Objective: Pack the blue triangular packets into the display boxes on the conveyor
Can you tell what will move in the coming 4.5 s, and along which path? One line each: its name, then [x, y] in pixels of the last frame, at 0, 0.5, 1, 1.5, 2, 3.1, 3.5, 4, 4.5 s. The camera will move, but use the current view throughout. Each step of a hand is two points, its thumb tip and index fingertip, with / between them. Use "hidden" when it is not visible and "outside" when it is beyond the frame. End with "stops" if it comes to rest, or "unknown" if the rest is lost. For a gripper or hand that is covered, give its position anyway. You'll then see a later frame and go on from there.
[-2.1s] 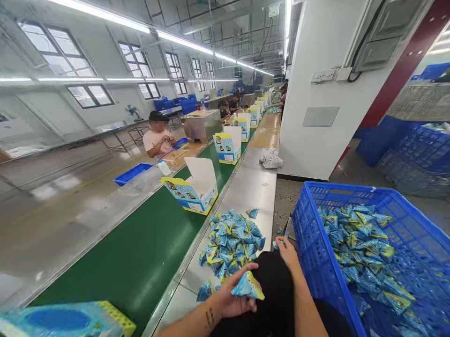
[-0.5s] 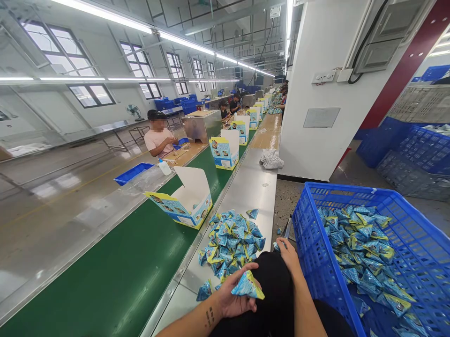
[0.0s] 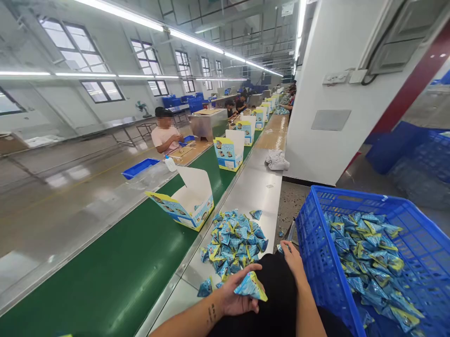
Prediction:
blue triangular packet: [251, 287] [241, 274] [184, 212] [184, 212] [184, 212] hidden hidden hidden hidden
blue triangular packet: [281, 248] [288, 247] [294, 245] [291, 238] [249, 235] hidden hidden hidden hidden
blue triangular packet: [205, 287] [205, 287] [205, 287] [205, 287] [205, 287] [212, 256] [270, 242] [279, 238] [280, 238]
left hand: [249, 268]/[260, 266] [258, 264]/[271, 261] [212, 223]/[216, 218] [252, 245]/[250, 237] [250, 233]/[243, 230] [207, 257]/[208, 255] [268, 246]/[271, 244] [240, 238]/[239, 230] [211, 257]/[209, 255]

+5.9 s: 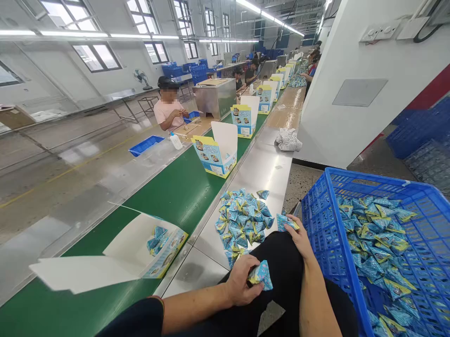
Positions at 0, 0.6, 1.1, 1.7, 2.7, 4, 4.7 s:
blue triangular packet: [285, 223] [285, 223] [285, 223] [283, 224] [281, 225] [282, 224] [196, 184]
left hand: [261, 286]/[260, 267] [270, 299]/[263, 261] [267, 292]/[264, 260] [266, 291]/[263, 259] [267, 293]/[264, 260] [279, 231]/[269, 215] [209, 182]/[212, 184]

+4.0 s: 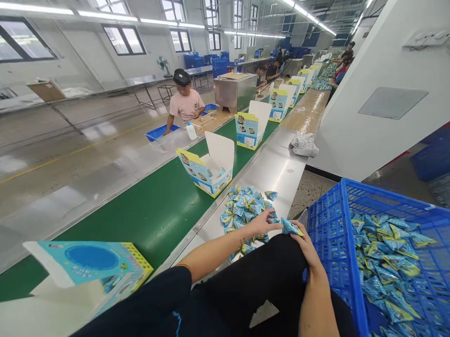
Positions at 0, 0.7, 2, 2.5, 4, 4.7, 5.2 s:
blue triangular packet: [290, 227] [208, 175] hidden hidden hidden hidden hidden
blue triangular packet: hidden [232, 251] [229, 241] [260, 225] [297, 228] stops
blue triangular packet: hidden hidden hidden [223, 233] [216, 236] [257, 234] [269, 247]
left hand: [284, 234]/[276, 216] [221, 175]/[222, 177] [224, 247]/[228, 244] [261, 223]/[253, 211] [214, 235]/[213, 230] [253, 229]/[257, 218] [266, 258]/[271, 245]

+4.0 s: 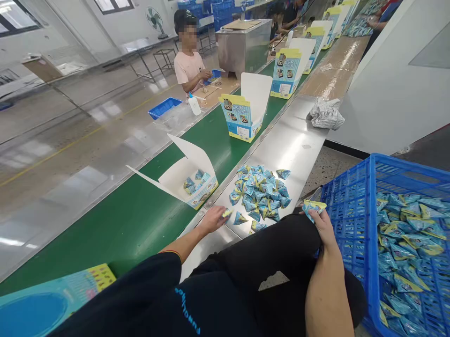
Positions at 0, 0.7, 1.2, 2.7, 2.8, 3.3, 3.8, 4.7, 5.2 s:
blue triangular packet: [227, 213] [271, 216] [282, 228] [277, 235] [261, 212] [245, 192] [244, 190] [237, 185] [246, 194]
left hand: [225, 212]/[224, 208] [266, 211]/[271, 201] [279, 238]/[285, 227] [279, 247]/[275, 221] [272, 225]/[261, 209] [244, 205]/[243, 188] [245, 197]/[243, 193] [240, 188]/[246, 191] [244, 192]/[244, 194]

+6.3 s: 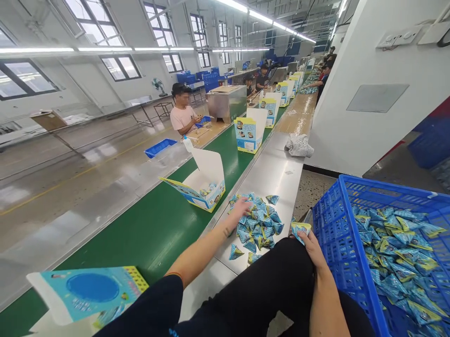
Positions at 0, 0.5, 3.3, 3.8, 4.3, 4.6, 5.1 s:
bunch of blue triangular packets: hidden hidden [241, 213] [258, 236] [275, 268] [275, 276] [274, 270]
left hand: [254, 199]/[249, 197] [277, 218]/[273, 210] [244, 208]/[245, 209] [254, 218]/[254, 218] [272, 257]/[280, 254] [270, 260]/[283, 270] [264, 262]/[280, 270]
right hand: [296, 229]/[294, 227] [313, 228]/[292, 224] [299, 228]/[292, 225] [299, 228]/[292, 225] [290, 227]/[286, 225] [278, 235]/[274, 229] [269, 233]/[266, 231]

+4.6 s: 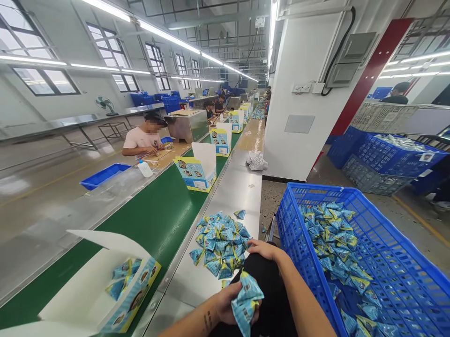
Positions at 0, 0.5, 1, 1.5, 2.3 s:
blue plastic crate of packets: [343, 256] [343, 256] [343, 256] [343, 256] [356, 254]
left hand: [240, 284]/[254, 290] [234, 289]/[249, 291] [235, 286]/[248, 286] [231, 289]/[244, 283] [233, 286]/[247, 285]

